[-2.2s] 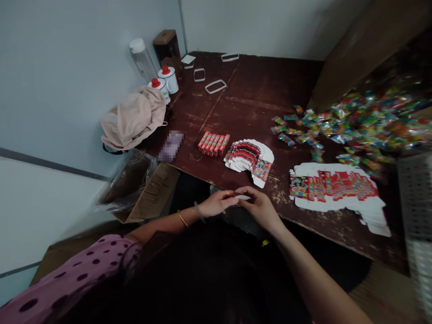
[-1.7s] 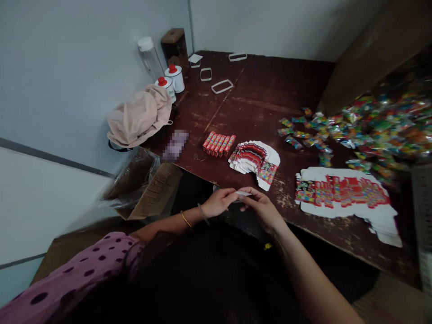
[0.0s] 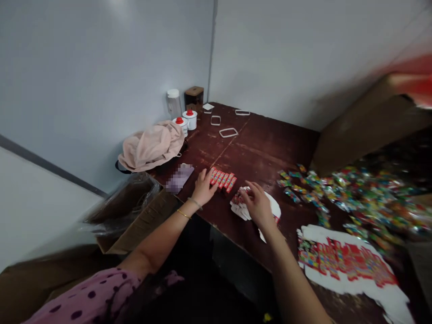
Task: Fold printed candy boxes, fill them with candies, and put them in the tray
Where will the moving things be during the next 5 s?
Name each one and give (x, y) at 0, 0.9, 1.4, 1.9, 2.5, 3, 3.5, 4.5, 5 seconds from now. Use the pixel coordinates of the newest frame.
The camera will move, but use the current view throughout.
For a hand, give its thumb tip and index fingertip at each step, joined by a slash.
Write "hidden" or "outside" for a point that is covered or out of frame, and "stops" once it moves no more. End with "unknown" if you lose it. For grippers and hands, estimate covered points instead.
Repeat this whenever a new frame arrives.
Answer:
printed red candy box: hidden (247, 254) (246, 274) (233, 295) (230, 297) (227, 297) (252, 279) (240, 249) (245, 250)
left hand: (216, 184)/(213, 170) (266, 275)/(263, 267) (256, 269)/(249, 247) (239, 290)/(240, 279) (243, 285)/(247, 284) (237, 294)/(241, 285) (254, 300)/(257, 288) (245, 234)/(248, 251) (249, 252)/(245, 255)
right hand: (242, 194)/(244, 184) (257, 258)/(254, 260) (260, 270)/(267, 263) (255, 288)/(249, 283) (240, 278)/(236, 293) (232, 298)/(226, 276) (283, 214)/(278, 208) (264, 246)/(260, 242) (246, 253)/(243, 247)

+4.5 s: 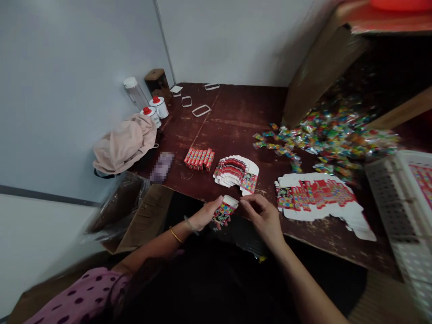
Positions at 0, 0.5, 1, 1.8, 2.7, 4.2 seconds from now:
printed red candy box: (225, 212) (229, 211) (219, 215) (214, 161) stops
printed red candy box: hidden hidden hidden hidden (236, 214) (222, 251)
left hand: (224, 197)/(232, 211) (231, 211)/(230, 215) (225, 212)/(230, 211) (210, 179)/(213, 168) (242, 221)/(241, 215) (226, 235)/(232, 230)
right hand: (239, 202)/(237, 200) (226, 212)/(225, 209) (228, 212)/(222, 201) (240, 171)/(242, 163) (237, 207)/(236, 204) (227, 235)/(221, 236)

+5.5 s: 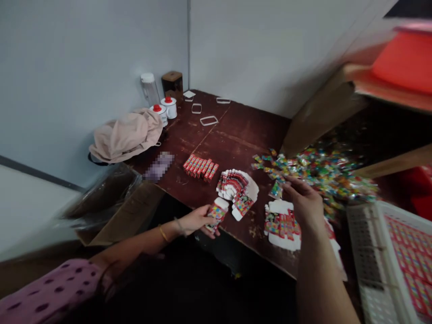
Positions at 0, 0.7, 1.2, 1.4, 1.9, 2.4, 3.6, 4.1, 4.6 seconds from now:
printed red candy box: (216, 215) (219, 234) (221, 226) (220, 222) (213, 230) (216, 223) (200, 195) (187, 163) (178, 182)
row of red candy boxes: (201, 167) (201, 167) (201, 167) (201, 167) (201, 167) (201, 167) (201, 167) (203, 168) (196, 184)
colorful wrapped candy: (277, 189) (227, 223) (226, 223) hidden hidden hidden hidden hidden hidden
left hand: (221, 223)/(220, 214) (228, 242)/(227, 237) (228, 237)/(227, 228) (226, 231)/(225, 226) (219, 217)/(226, 224) (217, 226)/(221, 226) (205, 207)/(209, 192) (189, 167)/(190, 162) (183, 191)/(177, 174)
right hand: (283, 184)/(280, 176) (232, 223)/(229, 216) (232, 223)/(228, 219) (230, 225)/(222, 223) (226, 223)/(219, 222) (215, 225)/(214, 221) (201, 195)/(203, 185) (212, 170)/(215, 166) (209, 190)/(216, 178)

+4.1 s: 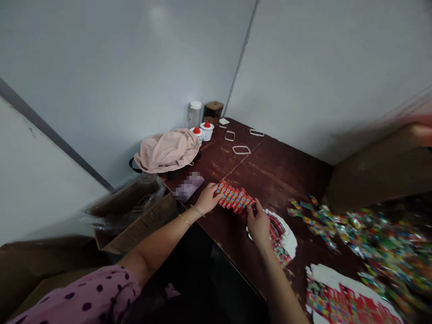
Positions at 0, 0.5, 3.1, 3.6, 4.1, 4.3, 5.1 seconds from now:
printed red candy box: (220, 189) (210, 209) hidden hidden hidden hidden hidden
row of red candy boxes: (236, 199) (230, 217) hidden hidden hidden hidden hidden
left hand: (221, 194)/(223, 188) (215, 221)/(212, 201) unknown
right hand: (247, 205)/(248, 200) (245, 229)/(252, 215) unknown

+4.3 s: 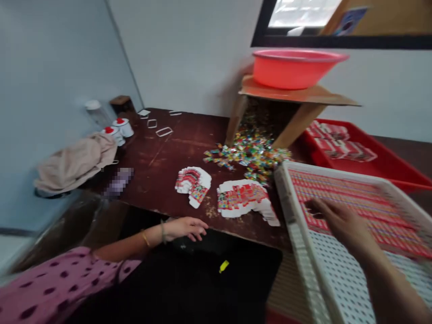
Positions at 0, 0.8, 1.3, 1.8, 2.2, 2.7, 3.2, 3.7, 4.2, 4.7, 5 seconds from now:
printed red candy box: hidden hidden hidden (196, 195) (184, 206) (172, 224) (184, 225) (176, 232) (180, 240) (174, 255) (173, 255)
left hand: (207, 230)/(210, 228) (180, 204)/(186, 208) (187, 201)/(191, 203) (188, 208)/(193, 205) (186, 202)/(190, 198) (179, 229)/(183, 226) (191, 233)/(189, 235) (186, 244)/(182, 239) (180, 236)/(183, 219) (180, 241)/(185, 232) (179, 239)/(188, 253)
right hand: (310, 201)/(303, 207) (196, 198)/(199, 192) (205, 197)/(203, 199) (191, 205)/(196, 195) (189, 207)/(193, 200) (178, 219)/(179, 221) (181, 223)/(189, 204) (175, 231)/(179, 236) (189, 228)/(196, 225) (177, 242)/(175, 244) (175, 236)/(175, 241)

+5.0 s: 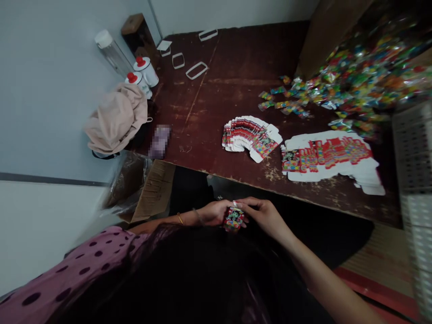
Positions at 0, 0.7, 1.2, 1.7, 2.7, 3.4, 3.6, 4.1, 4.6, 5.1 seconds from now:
printed red candy box: (234, 218) (230, 195) (242, 165) (224, 162) (225, 178) (216, 176) (216, 175) (216, 175) (184, 135) (187, 134)
colorful wrapped candy: hidden hidden (289, 103) (283, 114) hidden hidden hidden hidden hidden hidden
left hand: (237, 203)/(248, 216) (234, 188)/(232, 180) (247, 174)/(249, 165) (234, 171)/(235, 161) (232, 171)/(238, 174) (227, 182)/(231, 176) (227, 183)/(231, 177) (230, 177)/(235, 173) (197, 136)/(189, 128) (243, 169)/(249, 183)
right hand: (238, 202)/(234, 205) (237, 206)/(234, 190) (287, 109)/(286, 105) (283, 111)/(281, 111) (235, 174)/(231, 168) (228, 168)/(224, 167) (230, 168)/(226, 167) (232, 172)/(226, 164) (259, 163)/(258, 155) (252, 187)/(244, 179)

